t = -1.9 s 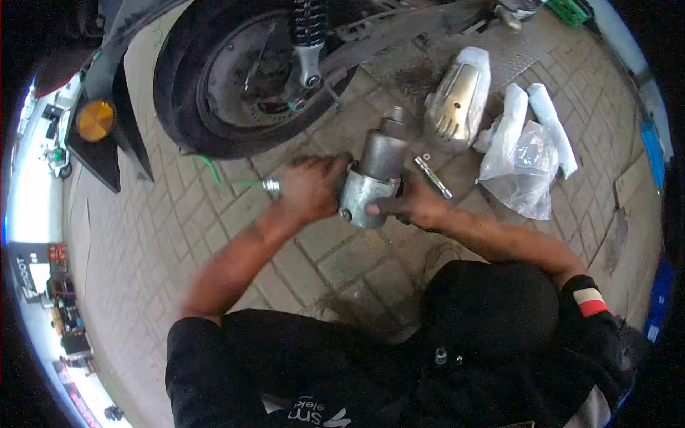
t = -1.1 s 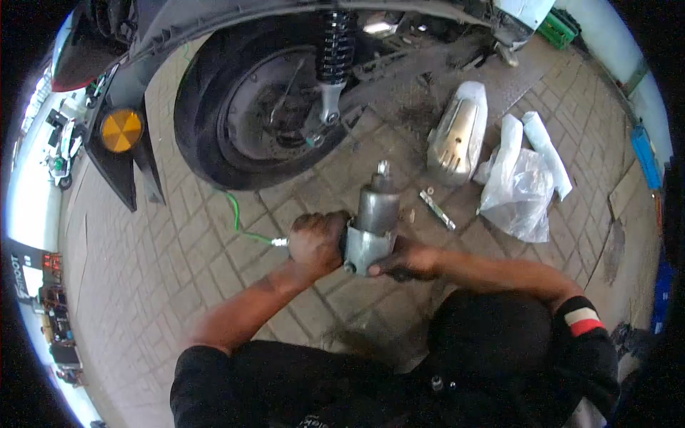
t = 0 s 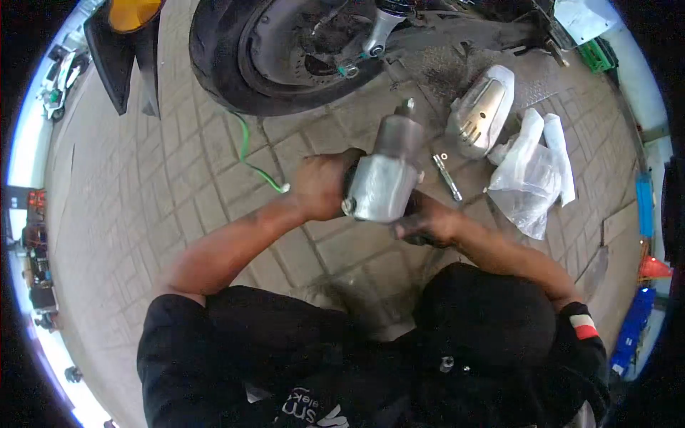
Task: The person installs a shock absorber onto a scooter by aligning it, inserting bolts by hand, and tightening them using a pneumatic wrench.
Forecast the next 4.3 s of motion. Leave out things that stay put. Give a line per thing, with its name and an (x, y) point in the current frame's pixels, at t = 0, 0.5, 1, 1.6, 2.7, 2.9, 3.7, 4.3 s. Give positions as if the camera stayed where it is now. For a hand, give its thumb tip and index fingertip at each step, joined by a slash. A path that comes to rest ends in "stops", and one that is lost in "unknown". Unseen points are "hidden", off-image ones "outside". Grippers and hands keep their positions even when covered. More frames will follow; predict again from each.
silver pneumatic impact wrench: (387, 171) (365, 151) (393, 172) (385, 180) (399, 183) (397, 183) (403, 187) (433, 215)
short chrome socket: hidden (428, 175) hidden hidden hidden hidden hidden (495, 161)
green air hose: (244, 156) (251, 160) (214, 146) (227, 164) (234, 156) (230, 157) (233, 150) (261, 148)
left hand: (356, 192)/(361, 162) (365, 201)/(369, 176) (355, 187)/(354, 166) (350, 198)/(347, 176) (358, 189)/(366, 172) (355, 191)/(364, 173) (363, 193)/(381, 165) (401, 226)/(420, 190)
right hand: (385, 229)/(380, 213) (384, 192)/(412, 152) (368, 218)/(375, 194) (361, 224)/(380, 184) (385, 236)/(380, 222) (384, 238)/(377, 221) (433, 208)/(427, 210) (501, 145)/(488, 146)

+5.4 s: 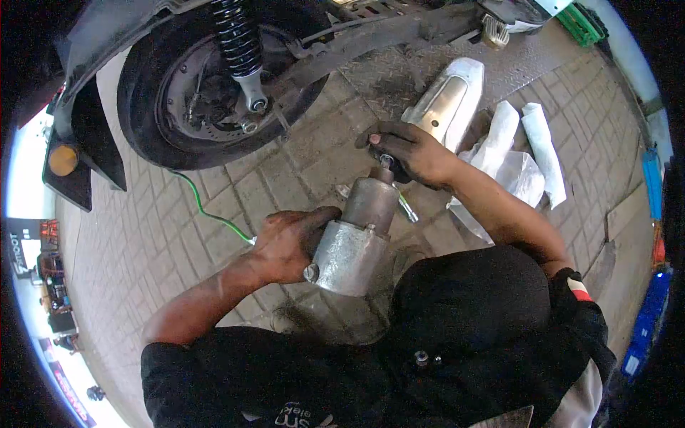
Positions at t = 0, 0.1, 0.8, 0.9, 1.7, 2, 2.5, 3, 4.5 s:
silver pneumatic impact wrench: (359, 235) (359, 236) (266, 215) (280, 239) hidden hidden hidden hidden hidden
short chrome socket: (387, 163) (377, 149) (262, 22) (277, 14) hidden hidden hidden hidden hidden
green air hose: (202, 209) (203, 208) (117, 217) (118, 209) (157, 137) (165, 135) (168, 134) (172, 130) (184, 113)
left hand: (326, 261)/(329, 210) (329, 259)/(340, 212) (268, 271)/(237, 188) (280, 271)/(250, 185) (436, 20)/outside outside outside outside outside
right hand: (372, 145)/(365, 145) (368, 160)/(363, 157) (311, 97)/(269, 28) (335, 74)/outside unknown

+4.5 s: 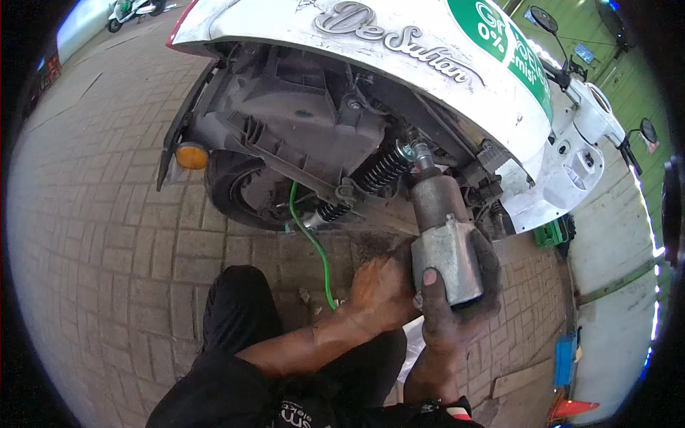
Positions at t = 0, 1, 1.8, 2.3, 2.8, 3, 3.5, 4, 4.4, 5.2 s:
silver pneumatic impact wrench: (443, 238) (439, 257) (397, 344) (235, 303) (212, 290) (208, 277) stops
long socket extension with green label: hidden hidden hidden (338, 317) (338, 317) (338, 317) (338, 317) (339, 326) (320, 318) (275, 298)
short chrome socket: (423, 154) (427, 162) (509, 239) (495, 232) hidden hidden hidden hidden hidden hidden
green air hose: (317, 246) (290, 241) (259, 239) (170, 229) (226, 225) (230, 226) (228, 220) stops
left hand: (431, 289)/(417, 247) (415, 293)/(394, 223) (354, 336)/(381, 307) (222, 295)/(224, 289) (219, 277)/(219, 273) (223, 281)/(223, 274) (261, 302)/(264, 295) (270, 310)/(268, 306) (307, 318)/(312, 306) (276, 304)/(277, 298)
right hand: (430, 274)/(475, 235) (482, 192)/(446, 191) (501, 240)/(485, 235) (490, 227)/(494, 229) (477, 215)/(479, 218) (489, 208)/(487, 210) (353, 309)/(353, 302) (335, 310)/(339, 304) (309, 315)/(313, 307) (334, 288)/(335, 284)

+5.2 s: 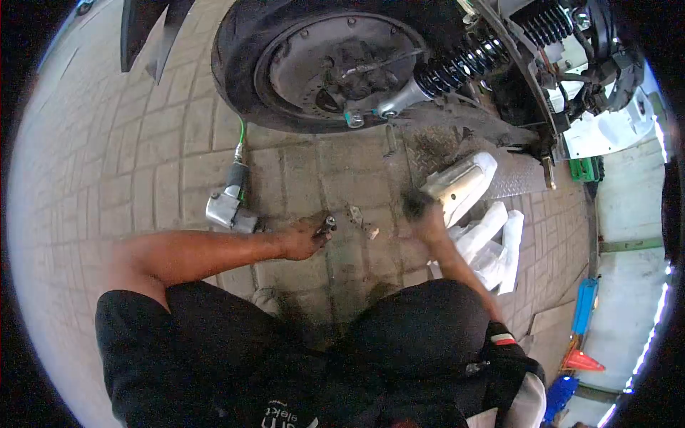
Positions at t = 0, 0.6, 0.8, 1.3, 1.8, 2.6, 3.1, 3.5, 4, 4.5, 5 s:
long socket extension with green label: (325, 227) (322, 222) (323, 222) (343, 207) (368, 229) (351, 249) (349, 247) stops
small metal nut: hidden hidden hidden hidden (375, 210) (391, 123) (389, 122) stops
left hand: (330, 235)/(328, 226) (323, 233)/(325, 220) (323, 233)/(325, 222) (342, 218)/(344, 207) (365, 239)/(369, 227) (350, 257)/(349, 249) (348, 257)/(347, 248) stops
right hand: (408, 206)/(407, 200) (395, 128)/(400, 123) (392, 124)/(397, 123) (355, 187)/(360, 172) (379, 218)/(378, 203) (388, 133)/(401, 127) (388, 138)/(398, 128) (389, 131)/(396, 126) (385, 132)/(392, 128) (389, 126)/(391, 132) (379, 127)/(397, 126)

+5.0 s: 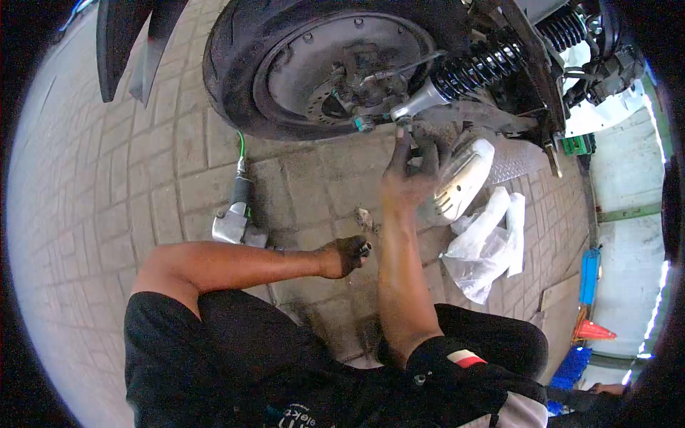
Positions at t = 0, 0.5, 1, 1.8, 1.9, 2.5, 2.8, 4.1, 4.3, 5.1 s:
silver pneumatic impact wrench: (232, 227) (232, 227) (232, 227) (236, 230) (237, 231) (280, 266) (403, 279) (416, 278) (397, 292) (426, 297)
long socket extension with green label: (363, 251) (347, 255) (348, 251) (407, 232) (435, 259) (431, 227) (441, 211) (457, 200) (435, 188) (427, 180)
green air hose: (242, 144) (242, 144) (242, 144) (245, 146) (245, 148) (184, 144) (300, 190) (312, 209) (285, 215) (351, 254)
left hand: (365, 260)/(362, 253) (359, 258)/(359, 249) (361, 232)/(355, 236) (228, 201)/(244, 193) (232, 208)/(250, 202) (243, 256)/(267, 239) (355, 277)/(381, 252) (367, 285)/(391, 253) (355, 291)/(368, 266) (419, 328)/(397, 299)
right hand: (398, 133)/(414, 131) (403, 132)/(419, 132) (401, 134)/(413, 133) (425, 244)/(423, 236) (449, 266)/(448, 260) (438, 218)/(427, 225) (446, 189)/(447, 201) (457, 184)/(456, 194) (431, 201)/(417, 202) (438, 192)/(406, 199)

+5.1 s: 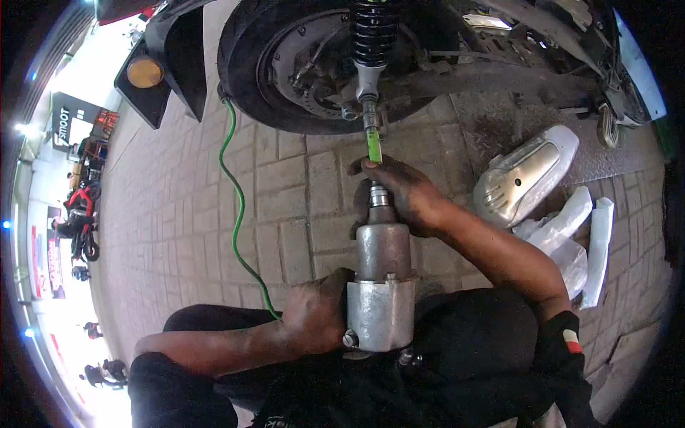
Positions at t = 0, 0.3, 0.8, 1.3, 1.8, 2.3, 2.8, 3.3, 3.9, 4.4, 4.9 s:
silver pneumatic impact wrench: (382, 289) (388, 285) (386, 288) (389, 285) (391, 286) (392, 285) (392, 279) (393, 278) (389, 277) (388, 276) (345, 286)
green air hose: (241, 203) (245, 206) (245, 203) (245, 202) (243, 201) (242, 200) (243, 195) (244, 194) (245, 197) (244, 196) (167, 181)
left hand: (362, 319)/(347, 279) (375, 322)/(355, 279) (367, 317)/(354, 279) (363, 319)/(353, 274) (369, 325)/(353, 282) (362, 314)/(351, 280) (364, 311)/(352, 274) (363, 308)/(356, 268) (359, 304)/(353, 269) (361, 304)/(355, 266) (307, 300)/(314, 250)
right hand: (369, 163)/(354, 174) (376, 168)/(369, 168) (384, 166)/(373, 172) (392, 186)/(375, 185) (375, 259)/(373, 209) (373, 257)/(371, 209) (375, 250)/(370, 202) (375, 248)/(374, 197) (373, 249)/(367, 199) (372, 248)/(368, 198) (360, 197)/(345, 212)

